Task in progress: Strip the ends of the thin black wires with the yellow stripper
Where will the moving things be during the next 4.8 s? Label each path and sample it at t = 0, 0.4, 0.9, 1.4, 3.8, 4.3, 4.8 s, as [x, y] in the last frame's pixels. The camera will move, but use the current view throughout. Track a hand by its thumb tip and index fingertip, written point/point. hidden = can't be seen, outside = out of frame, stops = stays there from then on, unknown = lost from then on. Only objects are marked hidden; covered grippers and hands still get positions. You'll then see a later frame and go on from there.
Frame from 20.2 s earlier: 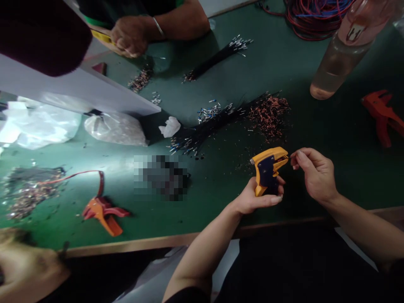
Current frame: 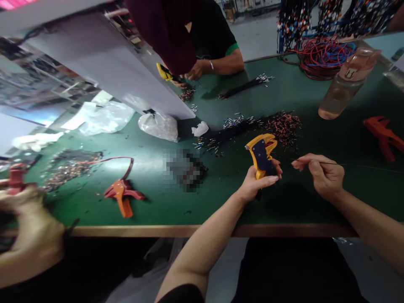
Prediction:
yellow and blue wire stripper: [261, 155] [264, 157] [264, 157] [262, 157] hidden [271, 160] [276, 165]
thin black wire: [316, 162] [314, 171] [313, 171] [312, 171] [303, 159] [316, 147] [315, 149]
left hand: [277, 180]/[278, 164] [280, 180]/[278, 168] [281, 176]/[276, 170] [282, 174]/[274, 173] unknown
right hand: [309, 161]/[294, 162] [300, 172]/[287, 170] [300, 172]/[287, 171] [299, 172]/[286, 173] [293, 158]/[286, 159] [309, 145]/[304, 151] [309, 146]/[303, 152]

